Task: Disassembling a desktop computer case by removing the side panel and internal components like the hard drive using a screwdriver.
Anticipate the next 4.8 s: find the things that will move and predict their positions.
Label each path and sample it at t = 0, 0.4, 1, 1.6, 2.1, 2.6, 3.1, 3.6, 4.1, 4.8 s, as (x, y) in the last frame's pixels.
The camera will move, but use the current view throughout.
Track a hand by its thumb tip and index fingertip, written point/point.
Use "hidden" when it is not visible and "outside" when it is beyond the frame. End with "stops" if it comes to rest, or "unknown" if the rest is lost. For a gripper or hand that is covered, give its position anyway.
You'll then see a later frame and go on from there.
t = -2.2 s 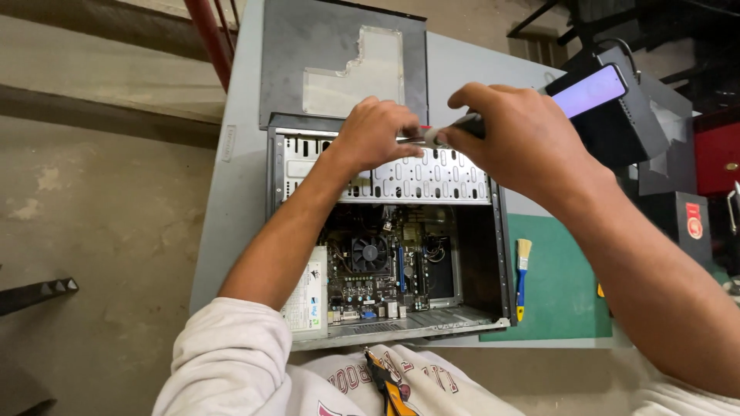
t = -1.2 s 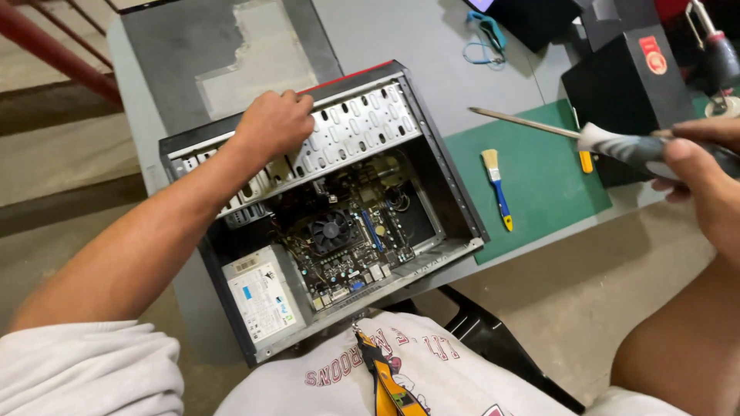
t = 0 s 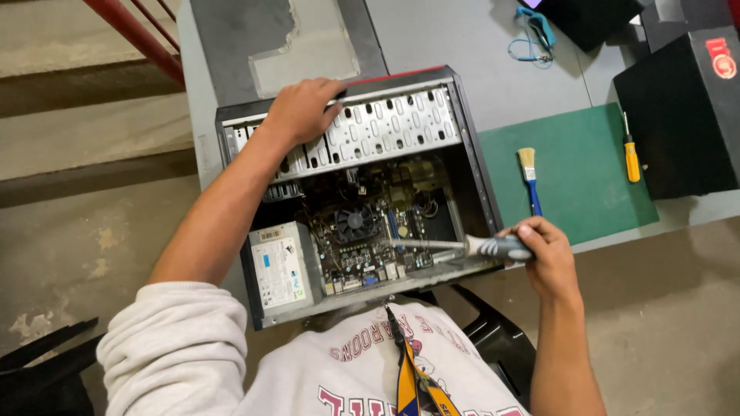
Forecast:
gray and blue handled screwdriver: (474, 246) (439, 150) (421, 133) (422, 139) (473, 154) (511, 195) (546, 241) (582, 173) (608, 145) (558, 150)
long black-handled screwdriver: hidden hidden hidden hidden hidden hidden (492, 162) (492, 162) (515, 151) (560, 130)
left hand: (340, 104)/(347, 85) (327, 116)/(326, 111) (330, 124)/(327, 119) (342, 127)/(334, 112) (341, 117)/(337, 116) (340, 120)/(337, 115) (373, 137)/(380, 158) (440, 209)/(436, 206) (317, 195)/(319, 191) (310, 104)/(325, 119)
right hand: (518, 227)/(518, 236) (481, 148)/(487, 148) (459, 126)/(466, 127) (460, 133)/(464, 135) (513, 158)/(513, 161) (552, 199)/(549, 202) (581, 215)/(568, 224) (615, 181)/(594, 178) (598, 167)/(610, 151) (570, 125)/(592, 120)

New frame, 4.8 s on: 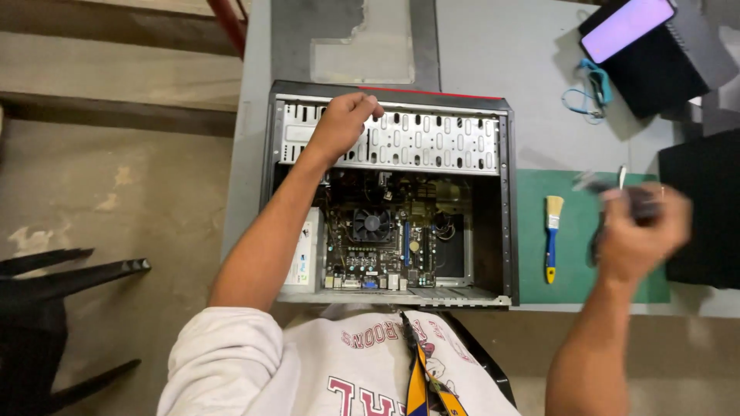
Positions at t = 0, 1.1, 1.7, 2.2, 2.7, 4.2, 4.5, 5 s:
long black-handled screwdriver: (607, 193) (399, 84) (384, 89) (387, 80) (383, 88) (432, 89) (447, 100) (556, 121)
left hand: (371, 99)/(379, 118) (394, 138)/(403, 134) (395, 144)/(407, 136) (408, 144)/(394, 139) (411, 135)/(410, 113) (422, 123)/(407, 117) (385, 142)/(387, 126) (388, 143)/(381, 145)
right hand: (615, 190)/(639, 191) (435, 13)/(448, 25) (474, 20)/(428, 67) (432, 28)/(452, 23) (413, 38)/(428, 26) (429, 39)/(453, 12) (463, 26)/(474, 30) (669, 36)/(690, 30)

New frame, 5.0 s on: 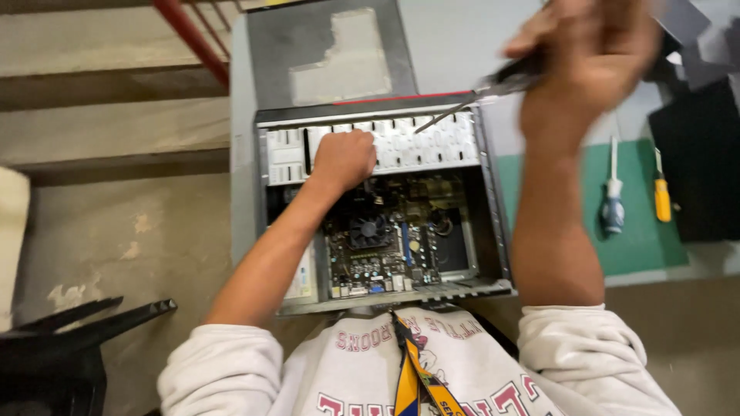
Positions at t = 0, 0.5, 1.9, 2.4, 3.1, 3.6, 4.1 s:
long black-handled screwdriver: (486, 92) (669, 249) (609, 276) (600, 257) (599, 257) (598, 238) (589, 243)
left hand: (369, 148)/(364, 151) (478, 131)/(468, 140) (513, 141)/(524, 135) (529, 148)/(532, 147) (533, 132)/(539, 116) (370, 161)/(365, 175) (361, 188)/(358, 201)
right hand: outside outside (667, 276)/(665, 278) (639, 278)/(634, 279) (606, 281)/(615, 272) (606, 243)/(611, 237) (512, 234)/(515, 224)

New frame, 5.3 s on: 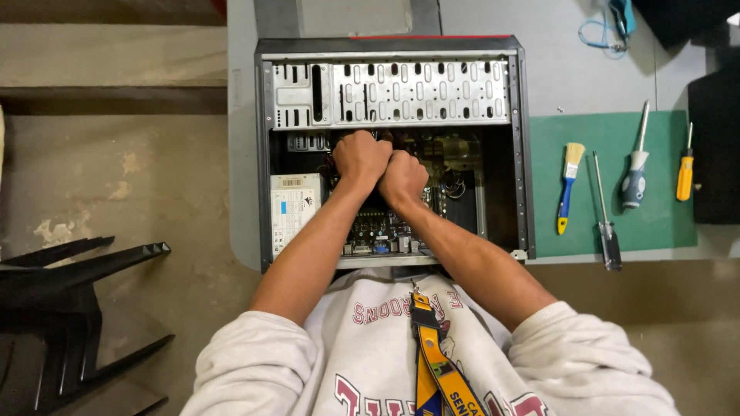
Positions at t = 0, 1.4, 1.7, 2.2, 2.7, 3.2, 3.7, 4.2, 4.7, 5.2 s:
hard drive: hidden hidden hidden hidden hidden (370, 139) (369, 141) (368, 142) (365, 144) (355, 145)
left hand: (379, 151)/(376, 157) (374, 152)/(367, 155) (374, 160)/(368, 153) (388, 150)/(375, 154) (381, 150)/(376, 159) (381, 156)/(368, 159) (384, 152)/(372, 158) (379, 154)/(370, 154) (372, 160)/(367, 158) (368, 160)/(360, 153)
right hand: (390, 164)/(387, 170) (373, 153)/(384, 157) (380, 155)/(383, 147) (390, 162)/(396, 154) (395, 153)/(396, 159) (386, 152)/(390, 142) (387, 157)/(393, 147) (388, 164)/(394, 144) stops

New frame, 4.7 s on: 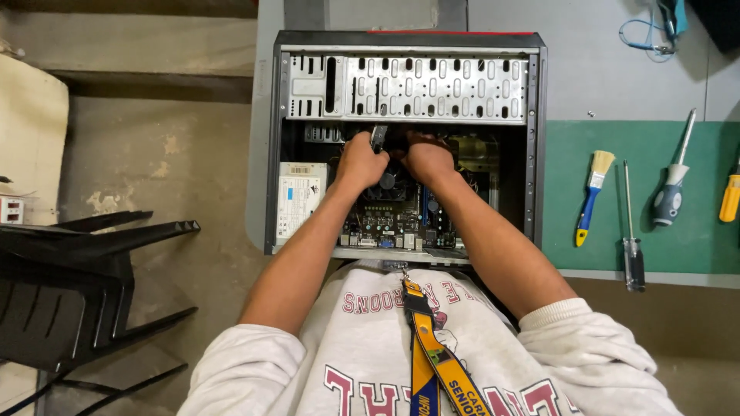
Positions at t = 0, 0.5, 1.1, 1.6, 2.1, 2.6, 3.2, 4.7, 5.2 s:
hard drive: (378, 138) (370, 138) (361, 140) (368, 155) (376, 177) (501, 194) (681, 163) outside outside
left hand: (382, 154)/(378, 151) (378, 153)/(372, 146) (371, 145)/(354, 127) (365, 176)/(350, 174) (375, 209)/(357, 202) (509, 225)/(522, 207) (452, 235)/(439, 215) (407, 233)/(410, 236) (408, 237)/(410, 238)
right hand: (402, 158)/(408, 141) (399, 160)/(408, 142) (398, 160)/(407, 141) (400, 167)/(406, 146) (398, 162)/(405, 139) (583, 232)/(524, 177) (721, 144)/(728, 139) outside outside

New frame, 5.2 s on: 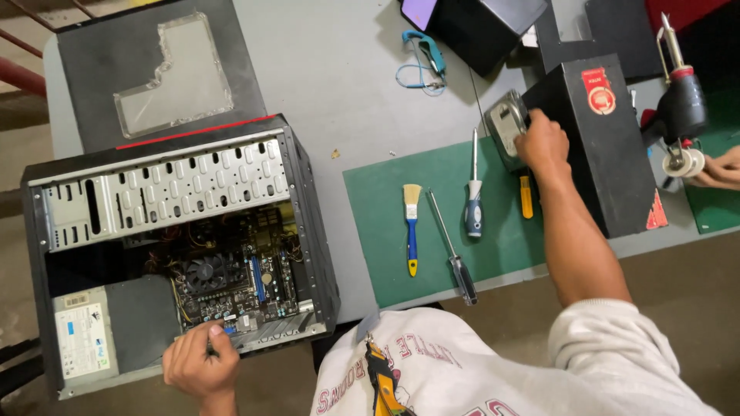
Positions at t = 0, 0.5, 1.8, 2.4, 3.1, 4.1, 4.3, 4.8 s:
long black-handled screwdriver: (451, 251) (451, 251) (451, 251) (446, 246) (459, 268) outside outside (205, 410)
hard drive: (509, 129) (511, 120) (474, 138) (474, 138) (474, 138) hidden hidden hidden
open desktop computer case: (179, 254) (179, 254) (186, 249) (175, 251) (187, 246) (135, 307) stops
left hand: (208, 329)/(222, 325) (214, 327)/(224, 325) (77, 284)/(57, 271) (65, 286)/(55, 272) (69, 285)/(69, 278) (58, 395)/(53, 366) (59, 395)/(58, 365) (72, 386)/(63, 357)
right hand: (523, 138)/(529, 120) (520, 126)/(538, 107) (295, 236)/(319, 206) (423, 223)/(424, 225) (445, 271)/(454, 262) outside outside (190, 408)/(186, 414)

